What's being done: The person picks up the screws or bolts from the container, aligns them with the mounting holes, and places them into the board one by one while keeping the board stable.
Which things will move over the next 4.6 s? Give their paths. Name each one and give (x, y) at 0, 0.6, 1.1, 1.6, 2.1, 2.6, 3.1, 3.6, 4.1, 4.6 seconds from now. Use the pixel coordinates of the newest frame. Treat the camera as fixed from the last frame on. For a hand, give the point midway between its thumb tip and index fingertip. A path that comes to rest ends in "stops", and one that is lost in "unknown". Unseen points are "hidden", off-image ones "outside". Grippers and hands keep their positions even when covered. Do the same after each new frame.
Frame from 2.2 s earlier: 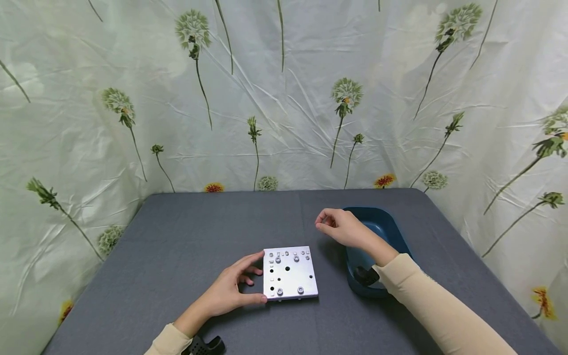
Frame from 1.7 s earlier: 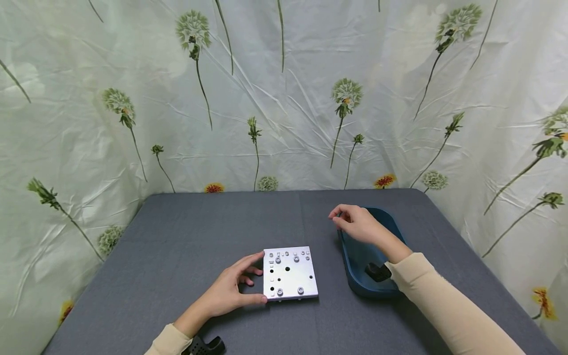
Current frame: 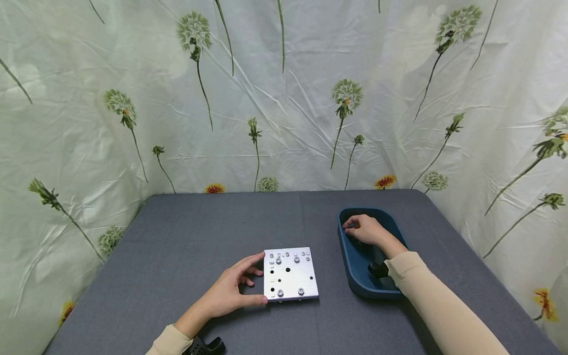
right hand: (343, 232) (349, 233) (347, 232) (346, 232) (348, 230) (352, 235) (357, 240) (357, 238) (357, 233) (355, 232)

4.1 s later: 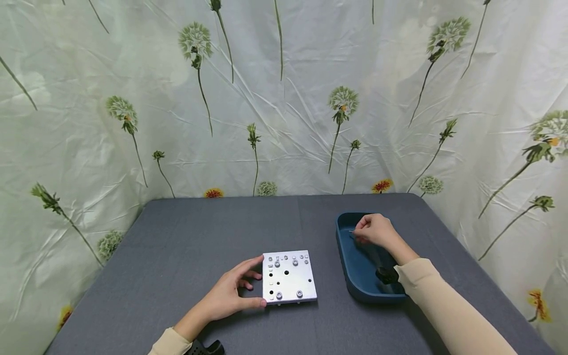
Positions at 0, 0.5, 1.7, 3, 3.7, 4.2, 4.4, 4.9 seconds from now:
thin silver screw: (351, 233) (351, 231) (340, 232) (321, 243) (311, 262) (311, 277) (310, 279) hidden
right hand: (355, 236) (352, 235) (343, 236) (324, 247) (311, 263) (309, 275) (309, 277) (307, 279)

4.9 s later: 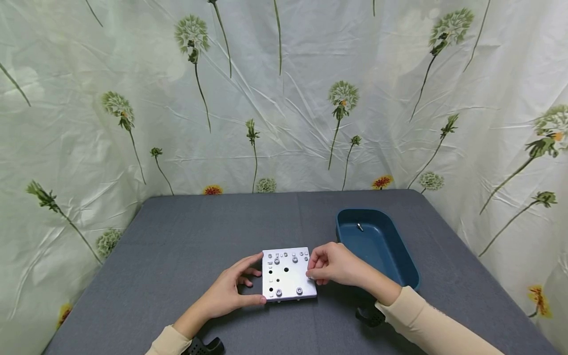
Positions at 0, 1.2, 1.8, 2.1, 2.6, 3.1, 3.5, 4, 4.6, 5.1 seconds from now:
right hand: (306, 277) (306, 276) (308, 270) (310, 264) (321, 248) (338, 230) (349, 222) (352, 219) (353, 226) (355, 229)

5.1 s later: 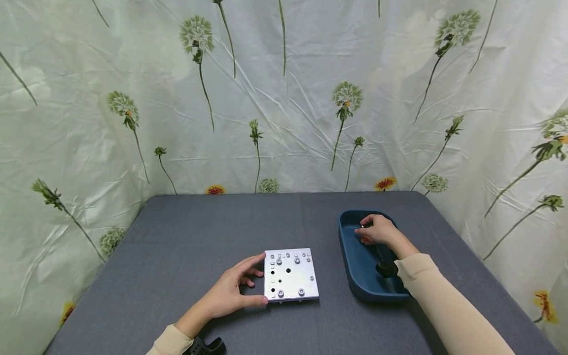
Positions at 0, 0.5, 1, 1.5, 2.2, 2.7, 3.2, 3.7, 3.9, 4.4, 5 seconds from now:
short silver bolt: (362, 227) (366, 228) (365, 231) (357, 232) (351, 233) hidden hidden hidden hidden hidden (316, 234)
right hand: (357, 230) (363, 232) (363, 236) (356, 237) (351, 238) (348, 233) (348, 227) (342, 224) (340, 223) (329, 227) (313, 237)

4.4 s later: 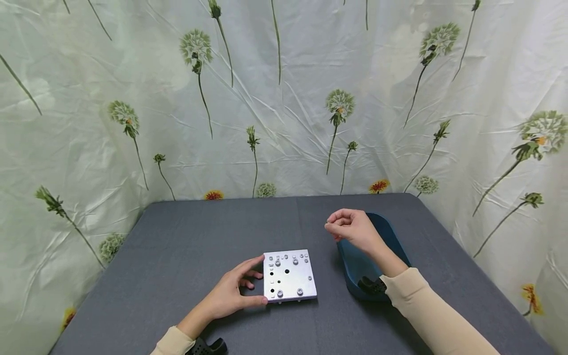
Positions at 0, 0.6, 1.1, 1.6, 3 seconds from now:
short silver bolt: hidden (313, 234) (301, 242) (291, 257) hidden
right hand: (325, 227) (310, 238) (299, 246) (288, 262) (284, 273)

